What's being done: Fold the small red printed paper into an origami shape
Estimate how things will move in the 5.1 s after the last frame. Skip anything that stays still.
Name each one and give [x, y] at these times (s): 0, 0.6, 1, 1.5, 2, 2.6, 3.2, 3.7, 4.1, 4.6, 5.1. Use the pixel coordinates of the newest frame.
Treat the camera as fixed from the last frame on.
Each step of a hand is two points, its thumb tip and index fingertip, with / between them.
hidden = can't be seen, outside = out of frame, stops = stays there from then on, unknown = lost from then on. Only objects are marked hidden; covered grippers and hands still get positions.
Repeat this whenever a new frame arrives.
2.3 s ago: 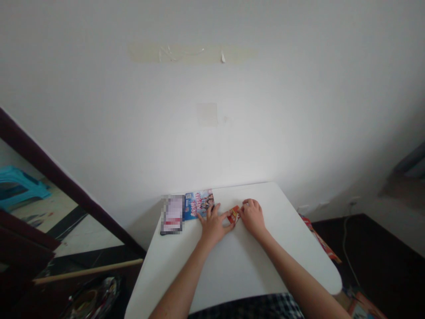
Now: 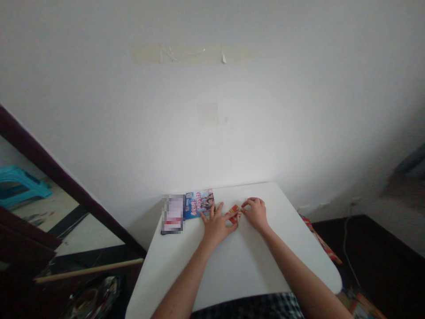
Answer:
right hand: [243, 209]/[243, 206] [244, 209]/[243, 208] [242, 211]/[242, 209] [241, 215]/[241, 208] [240, 215]/[239, 211] [239, 222]/[239, 211] [238, 225]/[239, 211] [242, 217]/[241, 211] [240, 220]/[241, 209] [241, 211]/[241, 209] [242, 207]/[242, 206]

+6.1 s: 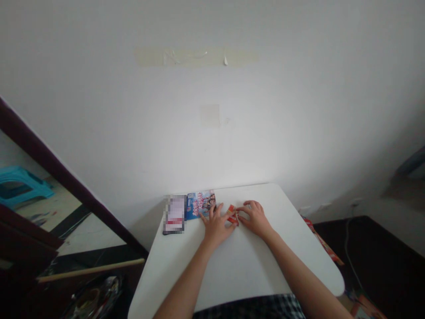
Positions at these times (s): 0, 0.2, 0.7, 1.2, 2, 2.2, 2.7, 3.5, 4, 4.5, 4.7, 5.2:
left hand: [236, 226]/[234, 213] [234, 227]/[234, 214] [232, 225]/[232, 217] [233, 225]/[232, 218] [229, 221]/[228, 219] [228, 220]/[227, 220] [231, 221]/[230, 212] [230, 219]/[230, 214] stops
right hand: [239, 217]/[237, 210] [240, 218]/[236, 210] [240, 219]/[236, 210] [239, 220]/[236, 220] [237, 226]/[237, 221] [237, 224]/[237, 221] [238, 223]/[237, 222] [236, 219]/[234, 218] stops

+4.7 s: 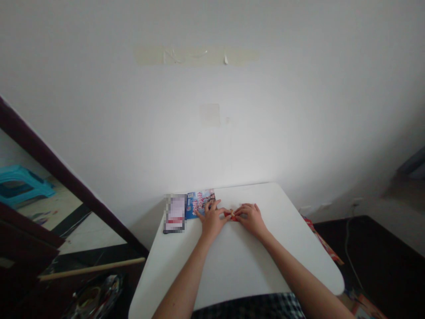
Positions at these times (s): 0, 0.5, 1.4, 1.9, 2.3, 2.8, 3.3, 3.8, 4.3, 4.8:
right hand: [235, 217]/[234, 217] [236, 217]/[234, 217] [235, 218]/[233, 217] [235, 218]/[232, 217] [235, 217]/[233, 218] [232, 217]/[234, 217] [238, 219]/[233, 217] [245, 219]/[234, 217] [242, 218]/[235, 219] [239, 217]/[235, 216]

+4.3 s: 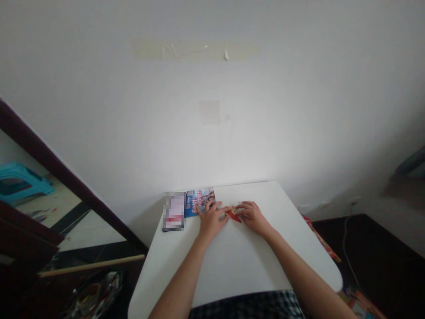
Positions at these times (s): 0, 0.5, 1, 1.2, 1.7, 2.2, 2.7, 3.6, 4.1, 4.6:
left hand: [228, 217]/[230, 209] [228, 215]/[228, 216] [231, 219]/[228, 216] [232, 222]/[227, 215] [236, 226]/[228, 214] [230, 220]/[228, 213] [227, 215]/[228, 214] [231, 221]/[229, 213] [235, 226]/[229, 212] [236, 227]/[229, 213]

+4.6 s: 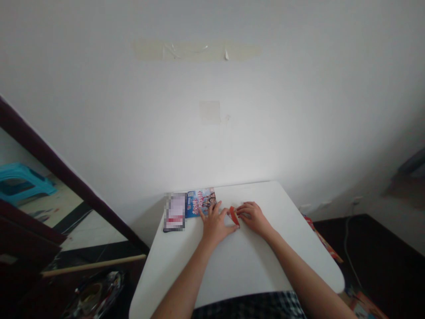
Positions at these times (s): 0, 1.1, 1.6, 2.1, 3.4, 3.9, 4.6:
left hand: [237, 227]/[230, 213] [228, 217]/[228, 217] [230, 219]/[232, 212] [231, 217]/[233, 212] [234, 221]/[234, 216] stops

